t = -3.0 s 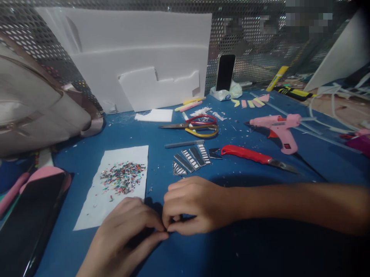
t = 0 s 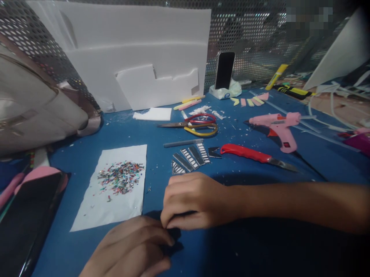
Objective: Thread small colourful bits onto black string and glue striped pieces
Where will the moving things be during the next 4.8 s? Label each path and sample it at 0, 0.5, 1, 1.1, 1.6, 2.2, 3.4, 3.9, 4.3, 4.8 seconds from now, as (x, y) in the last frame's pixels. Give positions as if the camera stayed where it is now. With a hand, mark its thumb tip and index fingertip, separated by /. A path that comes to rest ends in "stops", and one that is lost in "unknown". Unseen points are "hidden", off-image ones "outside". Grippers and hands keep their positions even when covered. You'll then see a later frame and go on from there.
thin black string: (166, 229) (166, 228) (166, 224) (166, 225) (165, 225) (165, 212) (165, 207) (165, 206) stops
right hand: (168, 228)/(166, 228) (168, 230)/(168, 226) (170, 222)/(171, 222) (170, 222)/(171, 223) (171, 223)/(172, 225) (170, 212)/(172, 214) (170, 207)/(171, 208) (171, 205)/(172, 207) (172, 205)/(174, 207) (173, 200)/(178, 204)

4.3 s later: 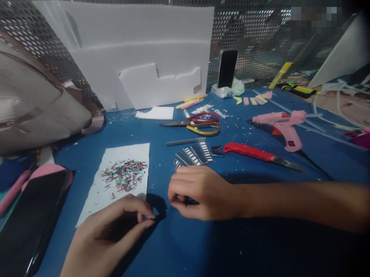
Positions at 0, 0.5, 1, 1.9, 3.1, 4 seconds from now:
left hand: (149, 220)/(148, 219) (150, 221)/(147, 219) (149, 222)/(148, 222) (151, 220)/(149, 222) (160, 228)/(165, 217) (167, 214)/(167, 220)
right hand: (176, 203)/(177, 205) (176, 197)/(181, 202) (176, 197)/(181, 202) (175, 200)/(180, 201) (178, 195)/(179, 200) (177, 196)/(178, 197)

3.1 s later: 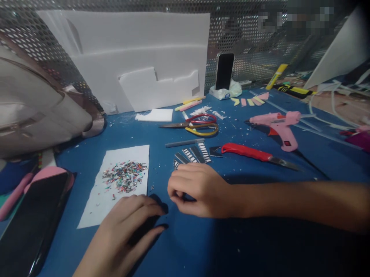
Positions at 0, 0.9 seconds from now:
left hand: (160, 228)/(165, 217) (167, 213)/(167, 220)

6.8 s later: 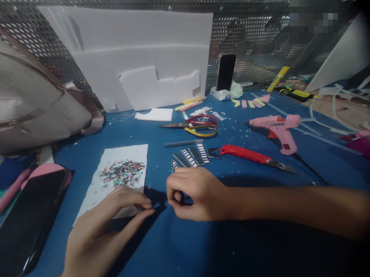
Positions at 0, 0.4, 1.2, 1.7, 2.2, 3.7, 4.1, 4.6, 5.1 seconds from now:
thin black string: (166, 202) (166, 203) (165, 213) (165, 214) (166, 216) (164, 213) stops
tiny coloured bead: (154, 209) (154, 209) (159, 217) (161, 220) (164, 218) hidden hidden hidden hidden
left hand: (146, 211)/(145, 206) (146, 211)/(145, 206) (156, 215)/(155, 220) (153, 224)/(162, 225) (151, 222)/(162, 223) (125, 188)/(128, 185) (113, 179)/(122, 174) (107, 183)/(110, 174) (106, 190)/(117, 179)
right hand: (177, 201)/(177, 204) (176, 202)/(176, 206) (172, 211)/(174, 214) (171, 210)/(171, 213) (171, 215)/(167, 217) (169, 210)/(168, 213) stops

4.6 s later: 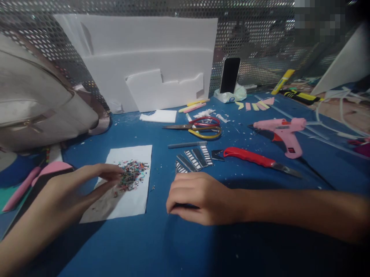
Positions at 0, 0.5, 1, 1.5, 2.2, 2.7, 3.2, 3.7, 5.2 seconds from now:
thin black string: (168, 213) (168, 214) (168, 215) (168, 214) (167, 215) (168, 215) (168, 214) (169, 199) (174, 195)
left hand: (113, 182)/(116, 174) (111, 188)/(122, 178) (116, 186)/(127, 177) (114, 186)/(119, 173) (121, 190)/(128, 177) (115, 187)/(125, 173) (119, 186)/(124, 168) (145, 193)/(149, 182) (144, 204)/(144, 198)
right hand: (174, 210)/(174, 216) (173, 211)/(173, 215) (174, 211)/(173, 217) (174, 211)/(173, 217) (174, 211)/(173, 217) (175, 211)/(174, 217) (175, 209)/(174, 215) (174, 200)/(175, 203) (179, 198)/(186, 200)

